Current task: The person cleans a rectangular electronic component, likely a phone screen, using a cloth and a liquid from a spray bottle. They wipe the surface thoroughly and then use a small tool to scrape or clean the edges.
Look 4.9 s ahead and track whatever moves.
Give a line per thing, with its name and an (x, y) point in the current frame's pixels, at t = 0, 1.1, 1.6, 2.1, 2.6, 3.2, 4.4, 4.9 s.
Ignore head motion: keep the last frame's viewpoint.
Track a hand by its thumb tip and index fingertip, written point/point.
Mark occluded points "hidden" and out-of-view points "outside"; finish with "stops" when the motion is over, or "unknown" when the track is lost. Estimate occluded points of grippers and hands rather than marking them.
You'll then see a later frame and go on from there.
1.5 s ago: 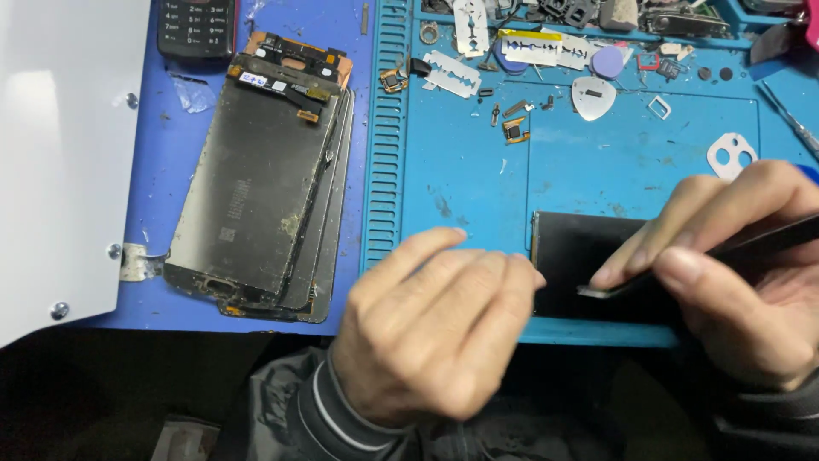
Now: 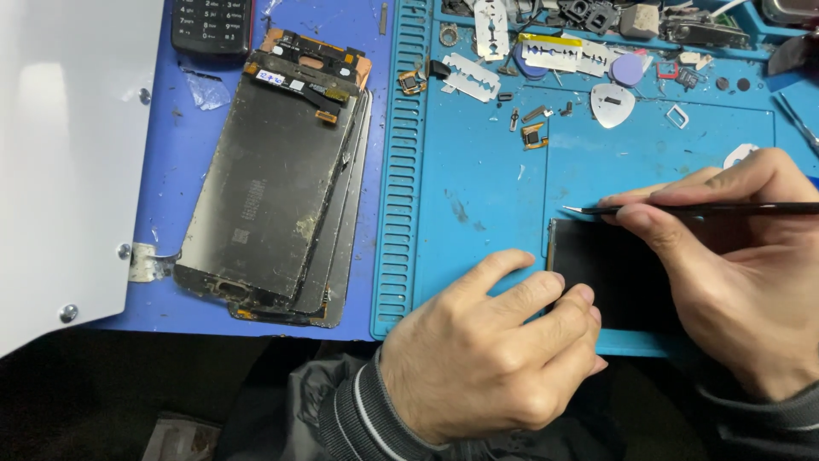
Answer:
black tweezers with silver tips: (704, 210) (688, 222) (718, 264) (727, 241) (678, 232) (669, 242) stops
left hand: (604, 338)/(591, 317) (592, 331)/(581, 330) (587, 289)/(598, 281) (553, 251)/(550, 263) (608, 341)/(586, 287) (558, 311)/(577, 289) stops
right hand: (627, 202)/(680, 205) (624, 211)/(668, 224) (649, 271)/(679, 259) (719, 231)/(725, 222) (614, 213)/(619, 227) (607, 226)/(618, 239) (602, 224)/(612, 235) (599, 226)/(608, 236)

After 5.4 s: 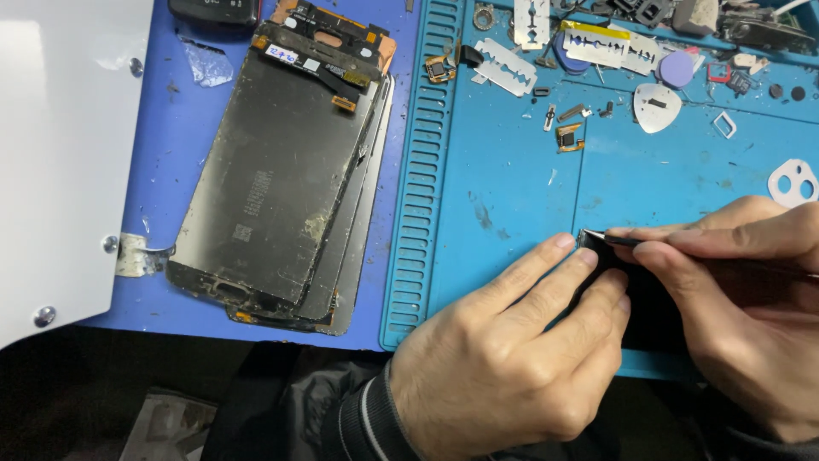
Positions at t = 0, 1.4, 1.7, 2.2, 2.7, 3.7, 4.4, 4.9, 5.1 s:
black tweezers with silver tips: (723, 260) (721, 251) (719, 251) (721, 255) (719, 256) (720, 251) (718, 247) stops
right hand: (641, 234)/(651, 246) (647, 224)/(647, 240) (642, 229)/(650, 242) (641, 232)/(652, 244) (636, 237)/(659, 245) (643, 227)/(661, 242) (646, 222)/(671, 237) (648, 227)/(681, 228) (642, 222)/(673, 231)

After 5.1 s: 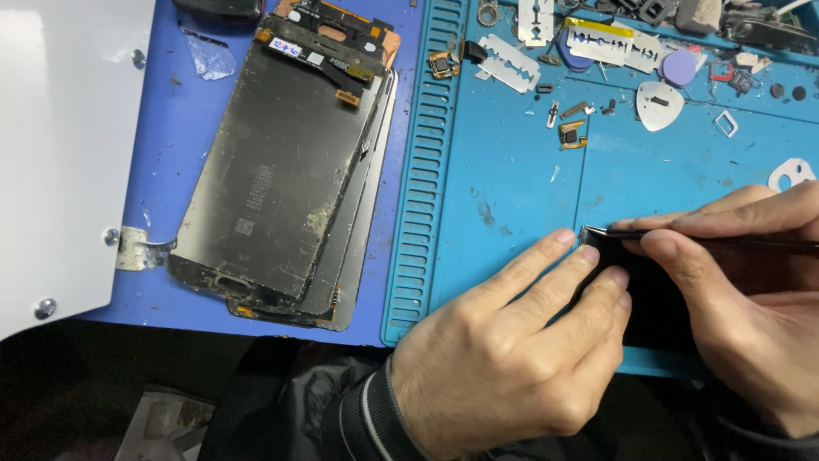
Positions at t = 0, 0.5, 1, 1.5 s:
black tweezers with silver tips: (723, 242) (721, 251) (732, 242) (748, 309)
left hand: (608, 331)/(626, 297) (611, 335)/(625, 302) (612, 341)/(624, 303) (622, 314)/(621, 337)
right hand: (645, 221)/(677, 230) (647, 231)/(655, 244) (687, 218)/(687, 236) (687, 309)/(713, 297)

